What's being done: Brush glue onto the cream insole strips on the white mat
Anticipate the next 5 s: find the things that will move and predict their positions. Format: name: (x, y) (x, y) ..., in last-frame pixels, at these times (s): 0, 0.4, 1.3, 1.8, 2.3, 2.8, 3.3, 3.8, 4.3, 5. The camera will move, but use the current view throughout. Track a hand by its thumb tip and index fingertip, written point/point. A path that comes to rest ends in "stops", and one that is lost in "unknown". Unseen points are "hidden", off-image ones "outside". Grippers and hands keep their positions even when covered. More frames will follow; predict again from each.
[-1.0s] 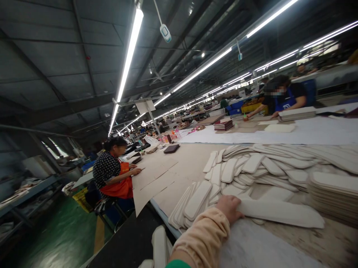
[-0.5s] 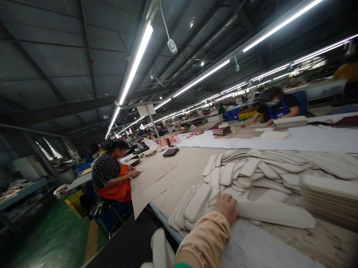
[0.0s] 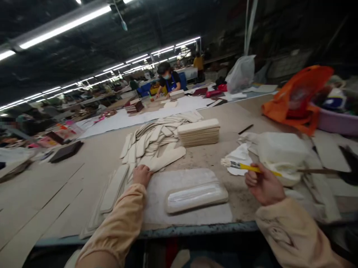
yellow-handled glue brush: (253, 169) (248, 167) (229, 180) (223, 179) (224, 179) (222, 180) (224, 180) (231, 182) (227, 183) (226, 182)
cream insole strip: (164, 159) (161, 159) (197, 196) (195, 194) (194, 192) (193, 194) stops
left hand: (156, 169)/(154, 166) (144, 173)/(139, 170) (171, 207)/(163, 197) (162, 204)/(159, 201) (169, 206)/(164, 200) (170, 205)/(165, 198) stops
right hand: (260, 163)/(254, 169) (251, 165)/(247, 165) (218, 186)/(226, 180) (214, 184)/(221, 178) (214, 184)/(222, 181) (213, 187)/(219, 182) (218, 188)/(220, 183) (223, 188)/(227, 182) (220, 190)/(223, 182) (217, 191)/(222, 185)

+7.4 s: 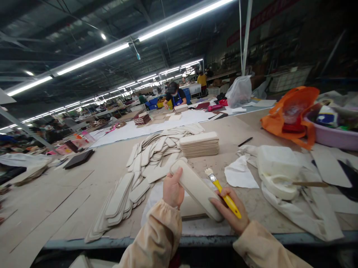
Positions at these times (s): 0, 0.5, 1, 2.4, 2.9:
cream insole strip: (197, 189) (190, 177) (191, 179) (193, 183) (193, 183)
left hand: (183, 167)/(181, 164) (169, 162)/(168, 159) (173, 164)/(170, 161) (173, 166)/(169, 163) (175, 168)/(173, 165)

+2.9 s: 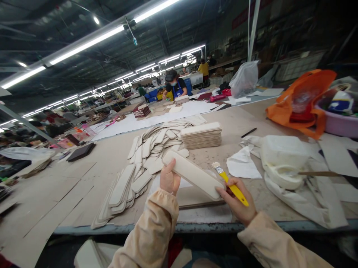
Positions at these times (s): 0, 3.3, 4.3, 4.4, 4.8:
yellow-handled glue brush: (231, 185) (241, 187) (184, 193) (184, 193) (212, 190)
left hand: (175, 160)/(173, 156) outside (178, 207)/(169, 183) stops
right hand: (219, 190)/(228, 187) (233, 188)/(238, 187) (184, 189)/(184, 195) (184, 189)/(184, 194) (211, 185)/(211, 191)

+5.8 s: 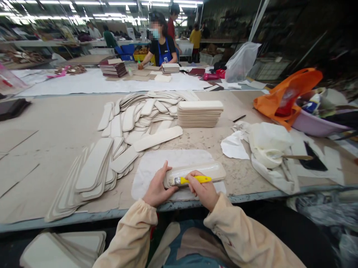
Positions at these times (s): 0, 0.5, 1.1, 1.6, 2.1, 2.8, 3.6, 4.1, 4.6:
yellow-handled glue brush: (190, 180) (221, 174) (247, 171) (234, 168) (267, 158) (263, 162) (261, 166) (251, 170) (239, 166)
cream insole strip: (158, 138) (158, 138) (158, 138) (158, 138) (158, 138) (163, 135) (222, 190) (213, 188) (201, 170)
left hand: (175, 187)/(167, 162) (175, 185)/(168, 162) (174, 185)/(169, 162) (174, 185)/(169, 163) (162, 167)/(160, 156) (148, 145)/(147, 136) (197, 200)/(196, 204) (196, 201)/(194, 202) (175, 172)/(169, 162)
right hand: (190, 175)/(189, 181) (220, 170)/(219, 176) (244, 167)/(241, 172) (232, 164)/(231, 170) (270, 154)/(264, 157) (262, 158)/(257, 159) (279, 178)/(261, 168) (244, 178)/(250, 170) (227, 168)/(235, 166)

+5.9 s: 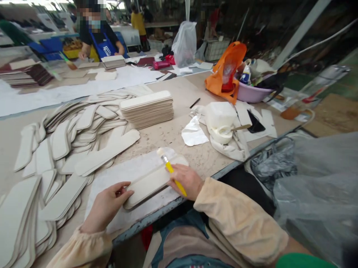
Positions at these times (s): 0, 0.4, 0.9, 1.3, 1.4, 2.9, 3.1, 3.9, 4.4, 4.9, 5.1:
yellow-handled glue brush: (172, 173) (191, 156) (191, 151) (189, 151) (189, 150) (205, 128) (207, 127) (209, 129) (185, 88) (173, 85) (175, 83)
cream insole strip: (155, 181) (157, 180) (158, 179) (158, 178) (158, 178) (195, 169) (196, 169) (186, 171) (149, 103) (145, 97) (146, 97)
left hand: (134, 189)/(130, 186) (134, 189)/(131, 185) (134, 189)/(131, 185) (133, 190)/(130, 185) (133, 190)/(130, 185) (193, 198)/(192, 189) (195, 198)/(193, 189) (172, 196)/(172, 188) (124, 108)/(117, 105) (122, 99)/(116, 97) (122, 100)/(117, 99)
right hand: (170, 184)/(171, 182) (184, 164)/(186, 157) (183, 161)/(188, 154) (183, 160)/(187, 153) (183, 160)/(187, 153) (195, 132)/(200, 128) (197, 132)/(203, 127) (199, 134)/(205, 131) (177, 92)/(182, 89) (168, 89)/(169, 84) (168, 88)/(172, 84)

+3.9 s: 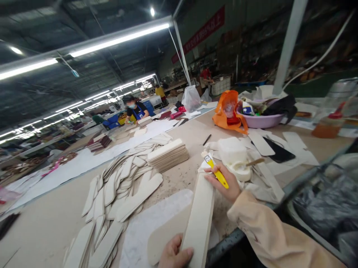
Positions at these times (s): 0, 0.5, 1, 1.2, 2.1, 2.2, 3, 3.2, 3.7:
yellow-handled glue brush: (216, 171) (191, 139) (183, 135) (184, 133) (169, 240) (166, 240) (191, 212) (203, 203) (171, 236)
cream insole strip: (200, 220) (165, 156) (164, 148) (164, 148) (160, 153) stops
left hand: (191, 250)/(193, 240) (149, 163)/(145, 160) (149, 153)/(145, 151) (149, 153)/(146, 153) (158, 265)/(146, 234) (158, 265)/(145, 234) (157, 261)/(144, 232) (157, 261)/(144, 232) (158, 264)/(144, 232)
right hand: (207, 178)/(213, 174) (185, 143)/(189, 140) (180, 138)/(180, 135) (180, 137)/(182, 134) (167, 238)/(168, 244) (163, 238)/(164, 244) (189, 208)/(190, 215) (199, 199)/(201, 206) (169, 229)/(171, 236)

